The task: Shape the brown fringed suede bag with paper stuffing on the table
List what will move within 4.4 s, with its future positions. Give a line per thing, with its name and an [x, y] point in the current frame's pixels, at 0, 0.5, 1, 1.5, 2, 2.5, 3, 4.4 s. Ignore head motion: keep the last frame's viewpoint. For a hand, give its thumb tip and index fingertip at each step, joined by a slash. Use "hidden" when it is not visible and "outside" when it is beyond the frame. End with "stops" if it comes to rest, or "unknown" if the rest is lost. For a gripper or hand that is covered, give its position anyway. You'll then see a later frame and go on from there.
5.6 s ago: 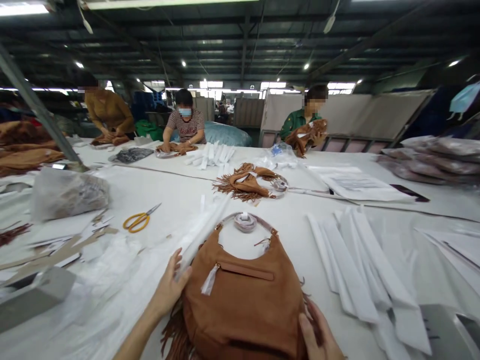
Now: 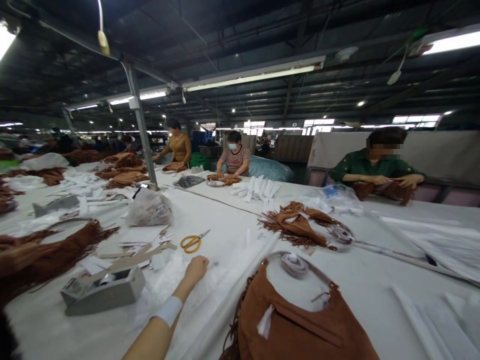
brown fringed suede bag: [300, 330] [300, 330] [300, 330] [300, 330] [300, 330] [300, 330] [300, 330] [292, 343]
white tissue paper strip: hidden [238, 343] outside outside outside outside outside outside
left hand: [212, 259]/[208, 265] [246, 328]/[249, 318] unknown

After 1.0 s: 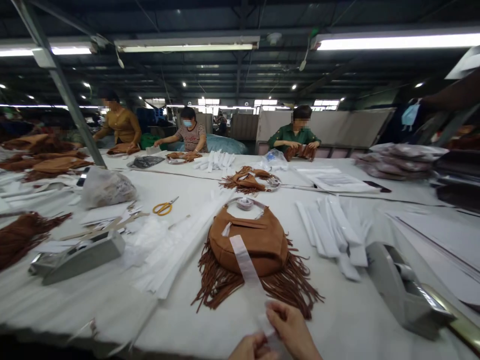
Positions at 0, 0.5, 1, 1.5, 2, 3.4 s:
white tissue paper strip: [253, 288] [270, 337] [271, 341] [255, 323] [255, 318] [245, 299]
left hand: [272, 341]/[274, 344] [263, 305]/[261, 310] [260, 315]/[258, 307] [246, 317]/[242, 310] [251, 304]/[254, 301] [231, 262]/[233, 265]
right hand: [266, 308]/[264, 307] outside/[279, 354] outside/[281, 354] [273, 298]/[268, 284] [259, 328]/[253, 318] [254, 303]/[247, 303]

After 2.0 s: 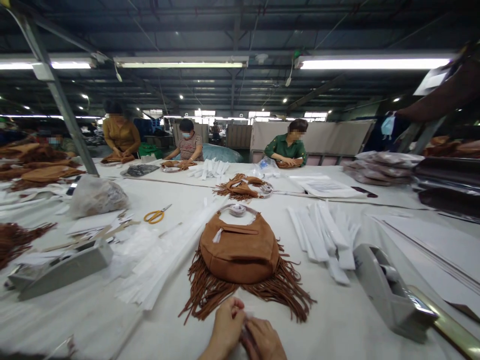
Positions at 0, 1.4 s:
white tissue paper strip: [243, 325] [234, 307]
left hand: [239, 311]/[242, 307] [220, 268]/[222, 271]
right hand: [248, 336]/[241, 325] [244, 310]/[236, 311]

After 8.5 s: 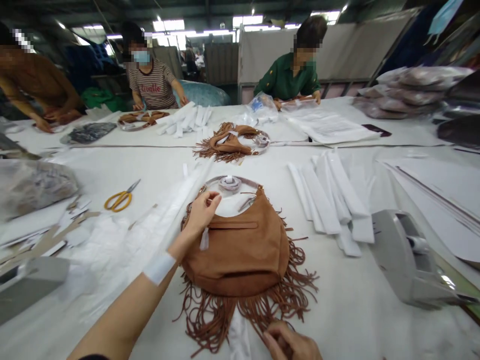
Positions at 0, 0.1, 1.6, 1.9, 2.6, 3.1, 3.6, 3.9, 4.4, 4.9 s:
left hand: [219, 198]/[219, 198] [212, 228]/[214, 229] [180, 340]/[192, 331] [193, 336]/[192, 316] [201, 314]/[213, 294] [178, 330]/[195, 311] [220, 339]/[235, 328] [221, 315]/[235, 303] [203, 322]/[219, 307] [211, 325]/[210, 304]

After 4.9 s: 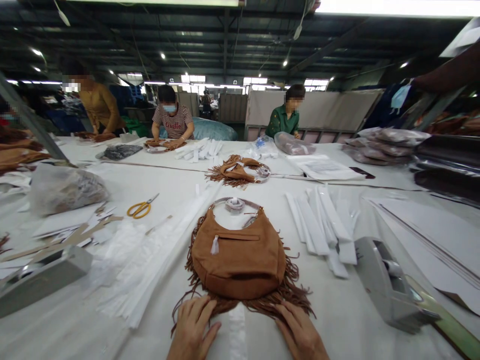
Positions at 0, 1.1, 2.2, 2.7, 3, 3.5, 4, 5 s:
brown fringed suede bag: [239, 259] [240, 252] [242, 257] [241, 258] [241, 259] [240, 256] [238, 247] [235, 241]
left hand: [214, 318]/[215, 298] [224, 275]/[228, 273] [219, 277]/[216, 280] [211, 263]/[212, 260] [192, 243]/[196, 250] [197, 248]/[198, 251] [197, 251]/[200, 257] [198, 253]/[199, 257]
right hand: [284, 317]/[277, 302] [254, 284]/[254, 268] [271, 273]/[264, 275] [291, 266]/[290, 265] [283, 255]/[285, 267] [271, 244]/[275, 245] [203, 240]/[206, 248] [197, 236]/[206, 247]

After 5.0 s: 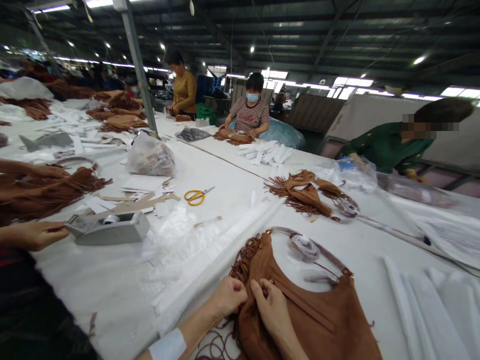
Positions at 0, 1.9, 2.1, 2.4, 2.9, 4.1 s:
brown fringed suede bag: [304, 320] [298, 348] [290, 336] [299, 345] [295, 335] [301, 344]
left hand: [242, 294]/[242, 300] [257, 279]/[251, 297] unknown
right hand: [251, 278]/[255, 295] outside outside outside outside outside

